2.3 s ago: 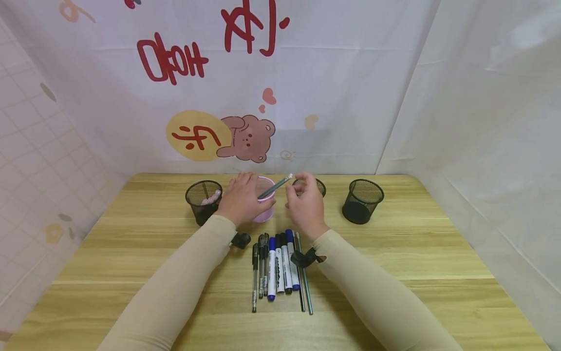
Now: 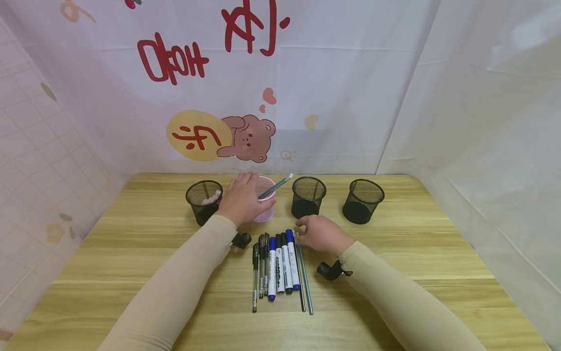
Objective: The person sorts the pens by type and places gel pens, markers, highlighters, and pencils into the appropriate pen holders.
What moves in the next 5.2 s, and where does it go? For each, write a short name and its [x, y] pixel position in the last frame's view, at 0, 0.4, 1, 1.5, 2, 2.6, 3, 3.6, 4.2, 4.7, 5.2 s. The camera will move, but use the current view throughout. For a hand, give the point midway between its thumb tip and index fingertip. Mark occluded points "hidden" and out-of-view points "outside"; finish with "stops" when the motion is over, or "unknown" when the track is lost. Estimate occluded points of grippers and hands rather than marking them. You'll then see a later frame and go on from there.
teal pencil with white eraser: [304, 271] [304, 271] [305, 273] [313, 274] [313, 273] [314, 273] [314, 274] [313, 273] [317, 268] [320, 256] [310, 228]
right hand: [296, 235] [297, 240] [299, 242] [303, 241] [306, 245] [307, 244] [306, 245] [306, 245] [308, 236] [309, 222] [315, 197]

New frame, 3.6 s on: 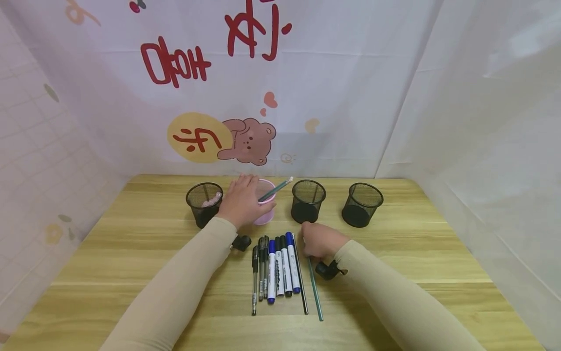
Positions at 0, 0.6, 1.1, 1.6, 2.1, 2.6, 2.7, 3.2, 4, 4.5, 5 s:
teal pencil with white eraser: [313, 276] [316, 271] [319, 259] [310, 232] [311, 206] [315, 188] [315, 186] [311, 180] [297, 182] [293, 184] [291, 185]
right hand: [305, 248] [307, 239] [309, 225] [315, 201] [333, 180] [343, 171] [343, 169] [341, 165] [328, 165] [323, 167] [319, 170]

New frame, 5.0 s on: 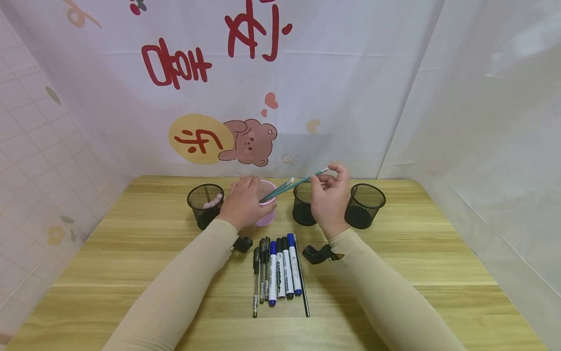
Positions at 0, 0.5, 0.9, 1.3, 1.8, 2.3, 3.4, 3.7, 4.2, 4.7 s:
teal pencil with white eraser: [292, 186] [288, 187] [284, 189] [280, 191] [277, 193] stops
right hand: [320, 170] [312, 175] [306, 178] [299, 181] [293, 185] [292, 185] [297, 202] [298, 228] [298, 244] [298, 249]

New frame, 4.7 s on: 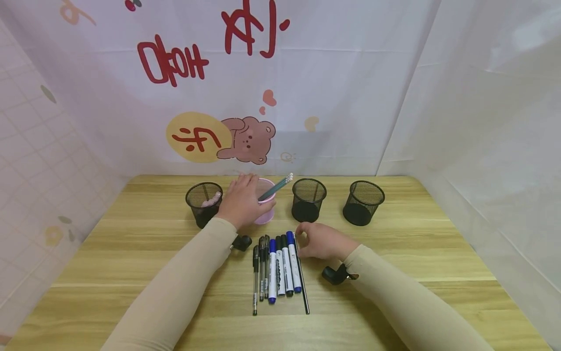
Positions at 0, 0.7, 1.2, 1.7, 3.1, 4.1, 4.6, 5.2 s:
black pencil with white eraser: [302, 273] [300, 273] [300, 273] [302, 273] [310, 272] [307, 242] [304, 210] [308, 186]
right hand: [298, 247] [294, 245] [295, 246] [295, 247] [303, 242] [309, 209] [322, 184] [334, 171]

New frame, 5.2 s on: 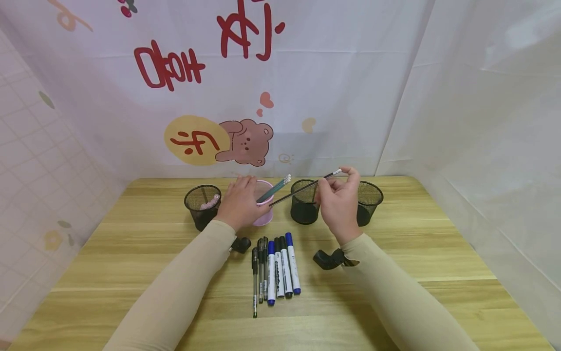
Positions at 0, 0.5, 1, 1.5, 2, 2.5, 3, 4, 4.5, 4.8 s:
black pencil with white eraser: [305, 187] [301, 181] [289, 185] [284, 187] [278, 190] stops
right hand: [331, 172] [332, 168] [318, 170] [307, 174] [298, 178] [292, 181] [290, 180] [300, 183] [299, 188] [301, 190]

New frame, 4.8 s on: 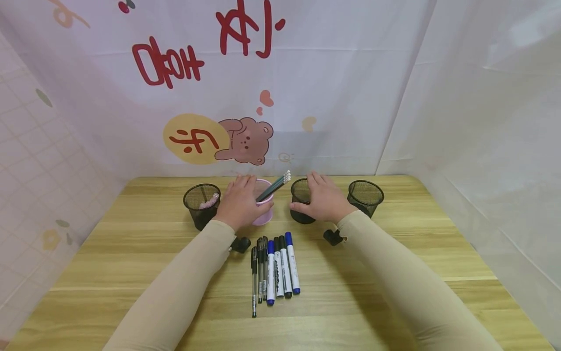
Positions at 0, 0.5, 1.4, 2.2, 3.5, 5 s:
clear gel pen with black cap: [254, 281] [254, 281] [254, 281] [254, 281] [248, 277] [266, 212]

